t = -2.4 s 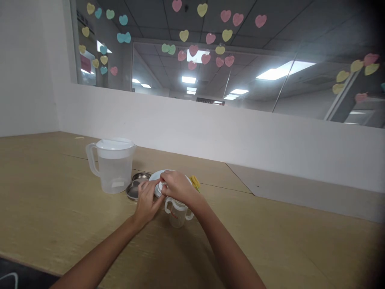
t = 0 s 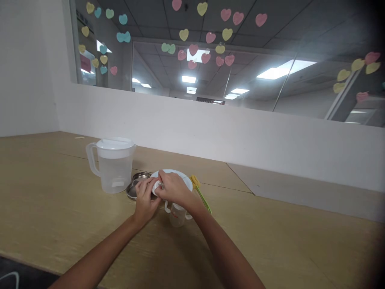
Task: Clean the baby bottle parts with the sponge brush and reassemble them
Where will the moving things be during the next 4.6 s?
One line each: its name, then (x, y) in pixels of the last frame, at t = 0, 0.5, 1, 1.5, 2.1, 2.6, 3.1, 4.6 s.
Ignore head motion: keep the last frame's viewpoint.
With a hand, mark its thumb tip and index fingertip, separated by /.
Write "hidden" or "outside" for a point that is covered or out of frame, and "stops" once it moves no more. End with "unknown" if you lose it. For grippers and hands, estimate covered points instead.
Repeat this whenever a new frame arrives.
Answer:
translucent plastic pitcher: (115, 165) (115, 165) (115, 165) (115, 165) (115, 165) (115, 165) hidden (150, 154)
white bottle collar ring: (156, 188) (157, 188) (158, 187) (161, 189) (160, 191) (166, 192) stops
clear silicone nipple: hidden (162, 184) (163, 184) (180, 188) (177, 188) hidden hidden hidden
left hand: (161, 190)/(159, 179) (164, 191)/(160, 179) (165, 191)/(160, 178) (164, 190)/(161, 182) (163, 190)/(163, 190) (131, 173)/(131, 167) unknown
right hand: (161, 186)/(160, 183) (163, 185)/(162, 183) (163, 182)/(161, 181) (184, 184)/(179, 185) (182, 187)/(178, 188) (192, 168)/(187, 168) (218, 203)/(213, 203) (216, 206)/(211, 205)

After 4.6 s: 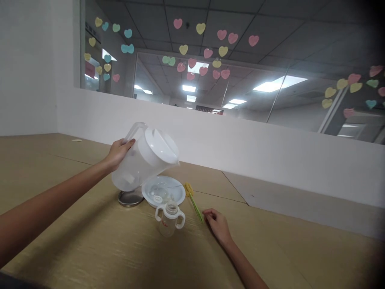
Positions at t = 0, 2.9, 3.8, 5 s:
translucent plastic pitcher: (143, 160) (108, 171) stops
yellow sponge brush with green handle: (194, 202) (190, 201) (197, 200) (179, 194)
left hand: (136, 140)/(133, 145) (78, 166)/(72, 163) (169, 199)/(168, 197) (163, 185)/(164, 185)
right hand: (209, 215)/(204, 214) (196, 207)/(200, 215) (200, 208)/(201, 213) (191, 206)/(189, 208)

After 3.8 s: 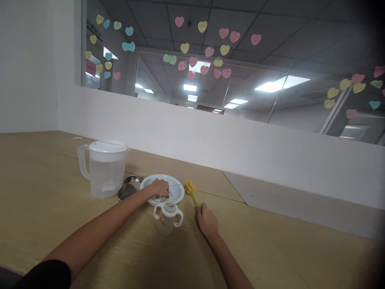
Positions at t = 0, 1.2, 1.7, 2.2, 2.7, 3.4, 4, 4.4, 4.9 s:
yellow sponge brush with green handle: (195, 198) (179, 191) (185, 190) (175, 203) (176, 200) (176, 195) (180, 192) stops
clear silicone nipple: hidden (162, 184) (162, 185) (160, 180) (159, 178) (158, 177) (138, 168) (139, 181) hidden
left hand: (167, 197)/(167, 196) (161, 183)/(162, 183) (161, 183)/(161, 183) (158, 183)/(161, 181) (158, 182)/(160, 179) (156, 181)/(159, 179) (139, 171)/(139, 169) (135, 176)/(136, 177) (154, 183)/(154, 186)
right hand: (199, 207)/(199, 212) (189, 205)/(187, 207) (193, 204)/(191, 205) (185, 210)/(182, 208) (187, 209)/(182, 204) (188, 207)/(183, 202) (190, 204)/(185, 200) stops

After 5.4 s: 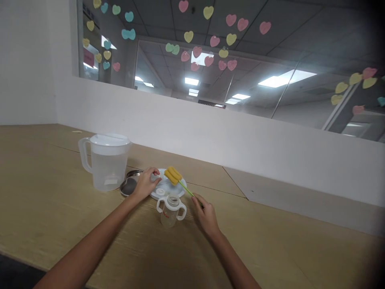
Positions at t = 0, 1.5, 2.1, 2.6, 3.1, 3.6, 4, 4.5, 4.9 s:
yellow sponge brush with green handle: (184, 186) (180, 196) (187, 186) (184, 188) (185, 187) (187, 188) (189, 186) (187, 187) (182, 189)
clear plastic bottle cap: (155, 177) hidden (142, 167) (140, 176) (137, 173) stops
small clear valve piece: hidden hidden hidden hidden hidden hidden (170, 185) (160, 179) (162, 181)
right hand: (193, 198)/(188, 195) (194, 206)/(190, 203) (197, 201)/(193, 197) (195, 202)/(191, 198) (195, 201)/(192, 197) (197, 200)/(193, 197) (199, 199)/(195, 195) (197, 201)/(194, 197) (195, 203)/(192, 197)

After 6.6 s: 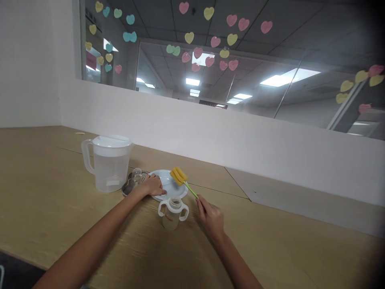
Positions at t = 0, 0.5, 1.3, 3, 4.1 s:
yellow sponge brush with green handle: (189, 187) (183, 191) (183, 192) (191, 187) (190, 187)
white bottle collar ring: (162, 193) (161, 173) (165, 177) hidden (140, 185)
left hand: (166, 192)/(160, 193) (159, 169)/(162, 172) (166, 179)/(165, 169) unknown

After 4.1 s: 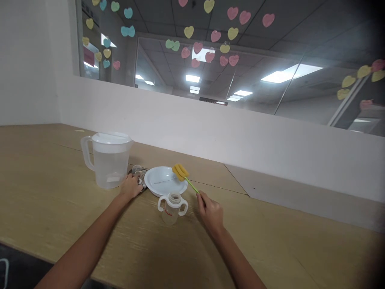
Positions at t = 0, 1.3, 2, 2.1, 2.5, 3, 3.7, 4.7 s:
yellow sponge brush with green handle: (190, 183) (182, 189) (177, 191) (178, 191) (178, 192) (180, 191) (194, 181) (193, 191)
baby bottle with white handles: (172, 208) (150, 175) (152, 175) (153, 175) (166, 179) (169, 180) (159, 159) (180, 212)
left hand: (140, 184)/(140, 176) (159, 177)/(155, 164) (154, 177)/(161, 168) (154, 177)/(161, 168) (166, 184)/(174, 178) (168, 184)/(178, 180) (162, 164)/(169, 163) (186, 221)/(181, 192)
right hand: (200, 196)/(198, 194) (196, 204)/(192, 197) (193, 203)/(188, 198) (193, 203)/(188, 198) (188, 205)/(185, 199) (191, 203)/(188, 200) (205, 195)/(202, 192) (199, 200)/(198, 203)

